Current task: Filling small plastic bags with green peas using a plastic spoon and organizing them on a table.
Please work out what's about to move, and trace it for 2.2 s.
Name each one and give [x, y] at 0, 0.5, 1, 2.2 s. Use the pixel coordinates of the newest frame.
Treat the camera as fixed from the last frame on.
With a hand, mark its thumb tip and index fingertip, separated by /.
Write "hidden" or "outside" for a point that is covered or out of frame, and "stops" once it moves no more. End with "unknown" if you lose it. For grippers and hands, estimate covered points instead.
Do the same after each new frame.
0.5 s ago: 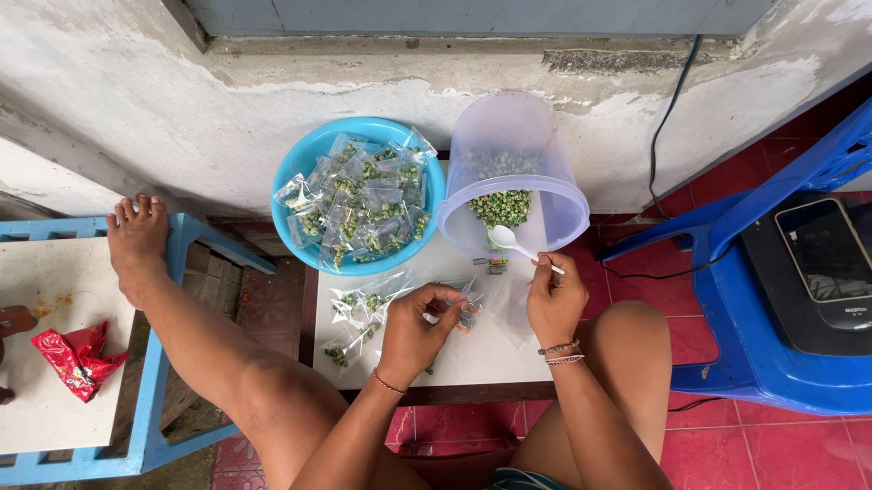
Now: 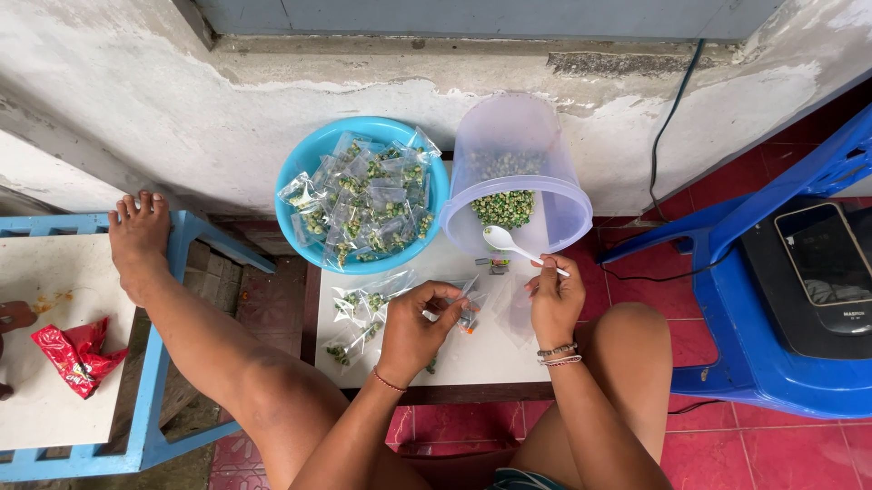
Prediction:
white plastic spoon: [523, 252] [542, 274] [531, 289] [533, 255]
small clear plastic bag: [456, 299] [458, 295] [463, 294] [438, 305]
left hand: [468, 303]/[462, 294] [464, 300]/[460, 291] [463, 302]/[458, 292] [441, 288]/[435, 280]
right hand: [553, 261]/[544, 259] [581, 281]/[572, 281] [570, 296]/[557, 300] [557, 261]/[552, 261]

